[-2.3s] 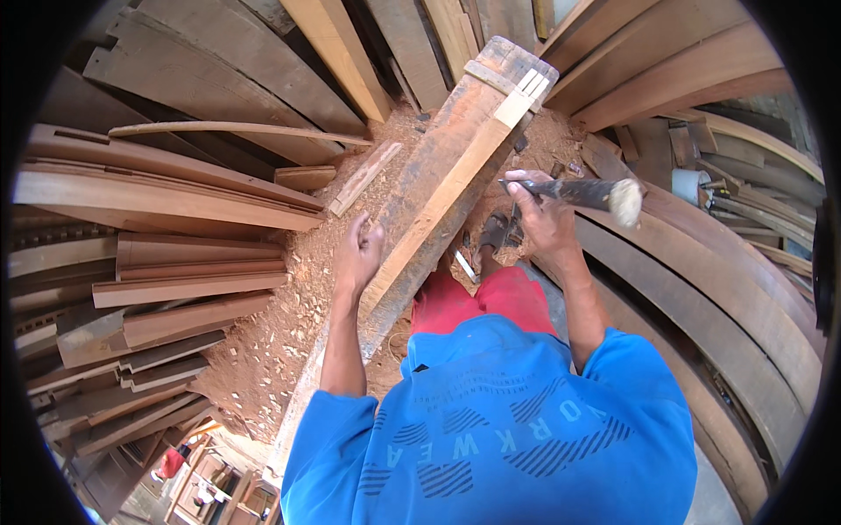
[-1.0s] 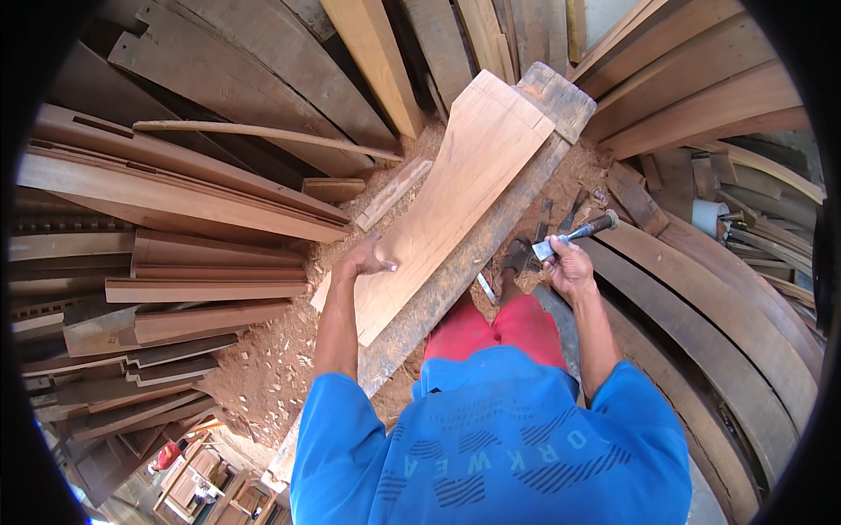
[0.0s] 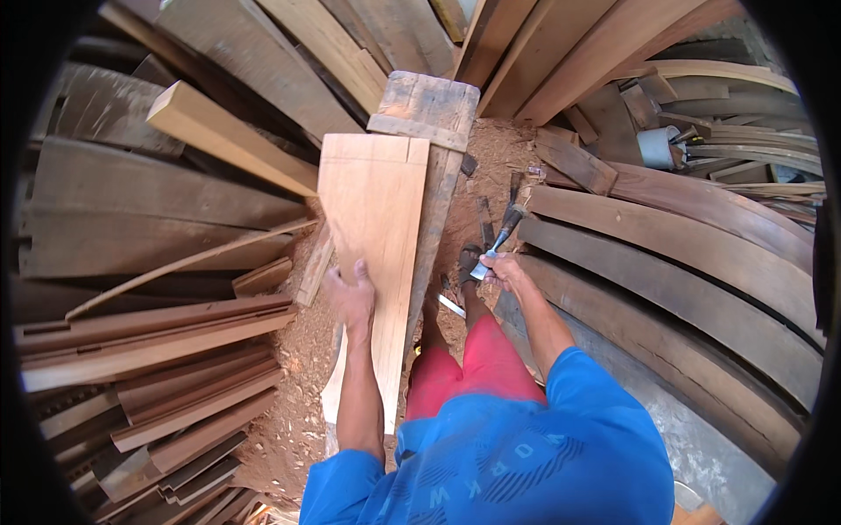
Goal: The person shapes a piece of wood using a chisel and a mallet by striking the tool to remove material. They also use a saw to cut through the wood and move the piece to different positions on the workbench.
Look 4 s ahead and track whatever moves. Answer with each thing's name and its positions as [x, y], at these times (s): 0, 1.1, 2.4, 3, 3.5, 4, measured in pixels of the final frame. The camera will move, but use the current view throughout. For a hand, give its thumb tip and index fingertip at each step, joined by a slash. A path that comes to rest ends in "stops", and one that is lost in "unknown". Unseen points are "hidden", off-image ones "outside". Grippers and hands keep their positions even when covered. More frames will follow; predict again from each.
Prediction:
curved wooden board: [374, 262] [371, 278] [371, 278] [371, 304] [353, 316] [386, 319]
narrow dark-handled chisel: [498, 241] [481, 221] stops
wide chisel with mushroomed wooden handle: [513, 193] [510, 196] [502, 246] [403, 297] [408, 307] [468, 332]
left hand: [362, 262]/[340, 267] [320, 315]/[296, 311] [348, 306]/[341, 304] [360, 381]/[336, 351] [354, 407]/[330, 382] [377, 418]/[361, 377]
right hand: [479, 254]/[481, 262] [506, 213]/[514, 211] [497, 265]/[497, 259] [419, 299]/[425, 297] [422, 298]/[424, 296] [468, 286]/[468, 284]

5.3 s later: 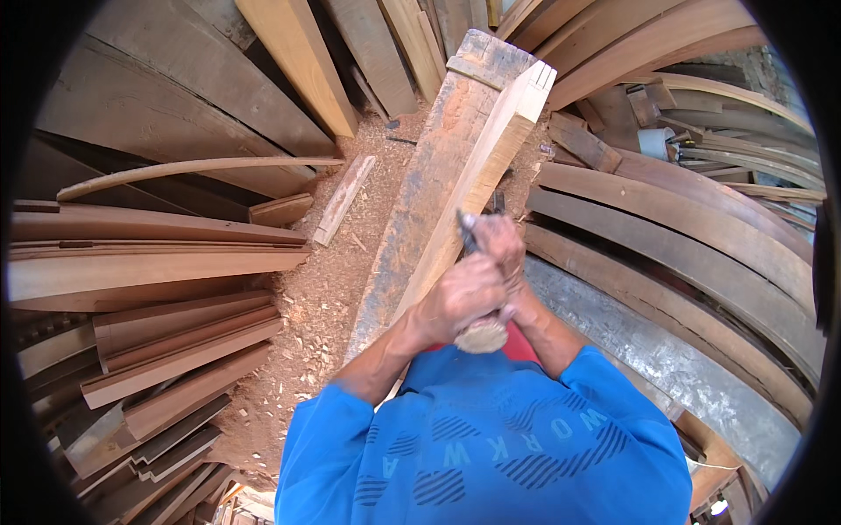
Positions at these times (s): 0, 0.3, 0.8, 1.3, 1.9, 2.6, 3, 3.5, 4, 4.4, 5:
wide chisel with mushroomed wooden handle: [476, 276] [509, 236] [500, 226] [490, 219] [462, 294] [490, 242] [485, 238] [473, 284] [454, 307] [454, 299] [498, 263]
left hand: [518, 297]/[503, 296] [549, 283]/[534, 279] [529, 267]/[519, 259] [525, 259]/[510, 251] [507, 321]/[490, 318] [525, 278]/[510, 272] [517, 278]/[504, 268] [511, 313]/[502, 309] [492, 322]/[479, 324] [492, 316]/[475, 314] [525, 307]/[518, 293]
right hand: [468, 232]/[469, 216] [490, 203]/[489, 184] [488, 196]/[489, 179] [482, 185]/[489, 181] [460, 256]/[462, 246] [481, 203]/[489, 201] [477, 204]/[481, 199] [470, 235]/[477, 232] [451, 255]/[456, 252] [455, 252]/[458, 245] [478, 221]/[481, 216]

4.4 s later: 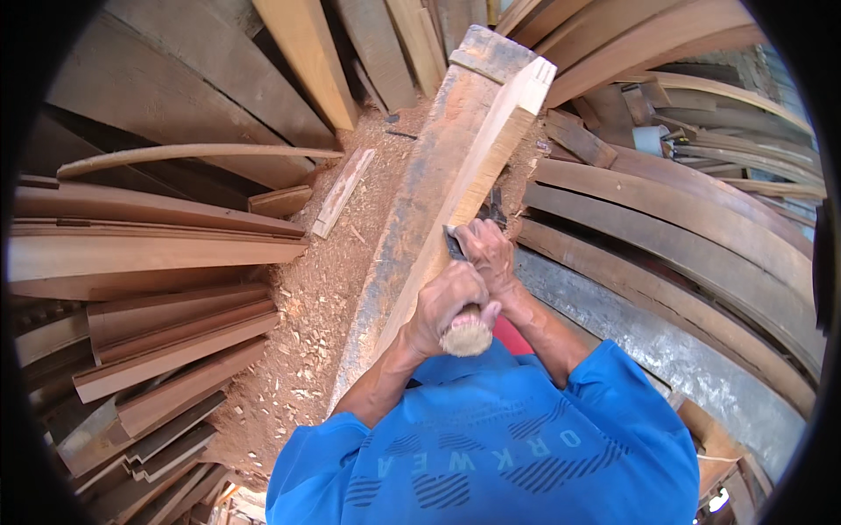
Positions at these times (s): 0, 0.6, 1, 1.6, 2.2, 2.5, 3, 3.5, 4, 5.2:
wide chisel with mushroomed wooden handle: [460, 282] [503, 245] [499, 253] [474, 257] [454, 287] [444, 307] [456, 315] [462, 298] [475, 272] [470, 285]
left hand: [501, 296]/[485, 293] [532, 286]/[527, 271] [534, 290]/[523, 278] [511, 297]/[498, 291] [495, 306]/[480, 297] [489, 320]/[472, 315] [502, 332]/[489, 331] [505, 316]/[492, 314] [516, 296]/[505, 290] [477, 324]/[450, 276]
right hand: [459, 238]/[462, 231] [482, 207]/[485, 202] [479, 219]/[483, 213] [467, 223]/[475, 222] [451, 250]/[454, 240] [445, 259]/[448, 251] [452, 270]/[454, 263] [452, 258]/[461, 259] [470, 224]/[477, 225] [457, 264]/[458, 258]

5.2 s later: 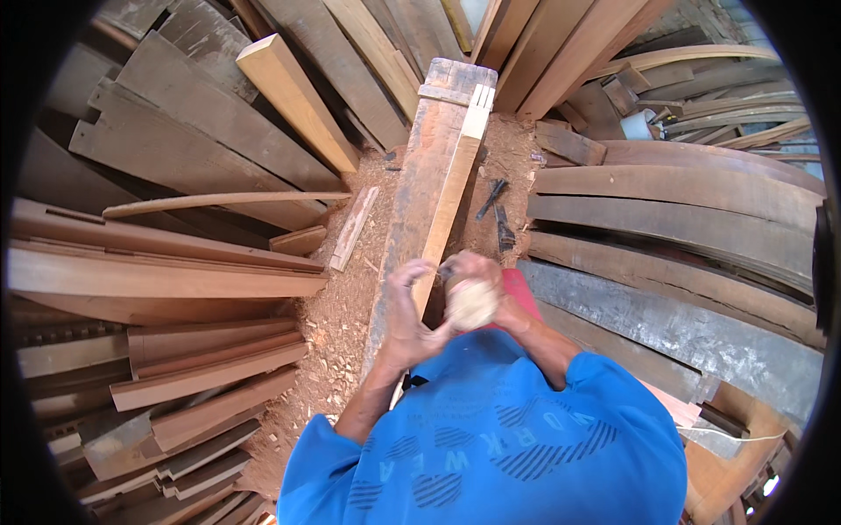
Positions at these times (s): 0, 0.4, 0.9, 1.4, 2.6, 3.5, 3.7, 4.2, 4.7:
curved wooden board: [444, 217] [427, 233] [391, 229] [405, 242] [400, 308] [387, 302] [394, 291] [394, 281] [395, 298]
wide chisel with mushroomed wooden handle: [463, 291] [565, 234] [605, 302] [602, 315] [477, 272] [484, 274] [500, 263] [475, 240] [453, 220]
left hand: [459, 319]/[425, 276] [395, 369]/[376, 345] [361, 334]/[326, 306] [382, 339]/[351, 326] [383, 383]/[373, 372] [362, 377]/[333, 363] [357, 376]/[331, 361] [355, 377]/[332, 359] [363, 389]/[341, 374]
right hand: [448, 274]/[449, 269] [526, 239]/[529, 234] [574, 307]/[575, 296] [572, 322]/[576, 314] [451, 303]/[444, 292] [492, 295]/[491, 288] [508, 290]/[508, 284] [474, 260]/[485, 256] [460, 236]/[459, 230]

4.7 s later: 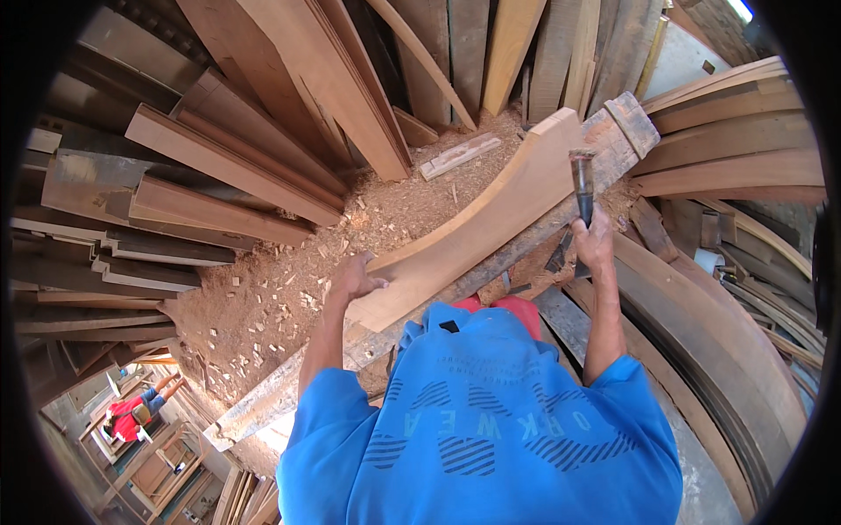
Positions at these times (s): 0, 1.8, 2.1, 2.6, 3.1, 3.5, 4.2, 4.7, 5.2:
curved wooden board: [473, 230] [473, 225] [483, 221] [489, 209] [521, 191] [557, 178] [567, 184] stops
wide chisel with mushroomed wooden handle: [583, 203] [588, 315] [580, 338] [576, 345] [589, 317] [607, 263] [608, 269] [624, 232] [638, 203]
left hand: [384, 287]/[370, 260] [509, 259]/[474, 252] [523, 257]/[492, 246] [483, 252]/[478, 219] [450, 268]/[448, 234] [510, 231]/[508, 202] [593, 275]/[613, 230] [632, 287]/[641, 278] [653, 244]/[659, 230]
right hand: [580, 218]/[581, 214] [582, 334]/[594, 317] [573, 358]/[584, 342] [571, 364]/[580, 353] [581, 335]/[589, 324] [596, 279]/[604, 273] [590, 279]/[603, 266] [611, 213]/[623, 194] [622, 182]/[631, 164]

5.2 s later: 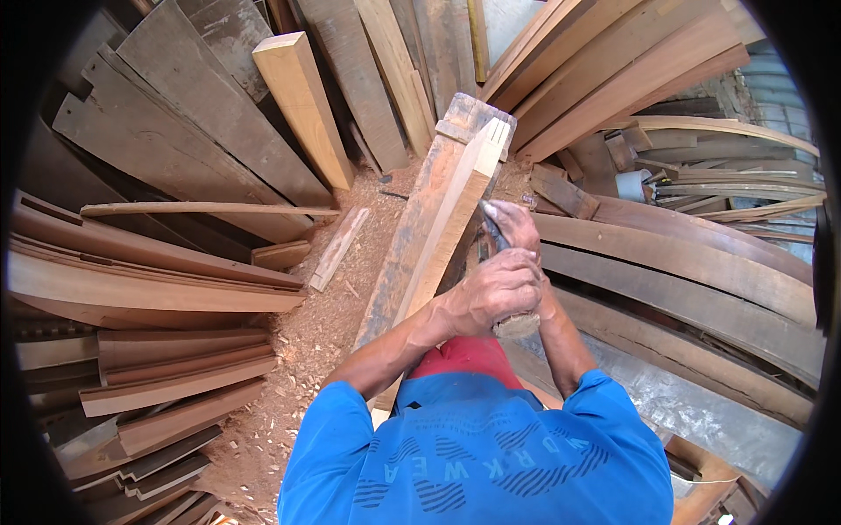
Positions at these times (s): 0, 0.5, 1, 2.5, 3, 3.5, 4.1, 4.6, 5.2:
wide chisel with mushroomed wooden handle: [503, 260] [469, 265] [494, 275] [492, 226] [470, 241] [466, 254] [483, 237] [475, 263] [474, 247]
left hand: [532, 314]/[531, 300] [504, 284]/[491, 285] [518, 343]/[509, 331] [520, 250]/[512, 251] [501, 254]/[493, 249] [499, 265]/[487, 263] [512, 257]/[501, 256] [507, 273]/[496, 268] [504, 252]/[494, 244]
right hand: [484, 227]/[483, 205] [463, 239]/[461, 222] [479, 235]/[486, 217] [480, 193]/[484, 186] [475, 198]/[477, 191] [469, 216]/[469, 213] [476, 197]/[479, 194] [472, 217]/[474, 210] [475, 206]/[476, 201]

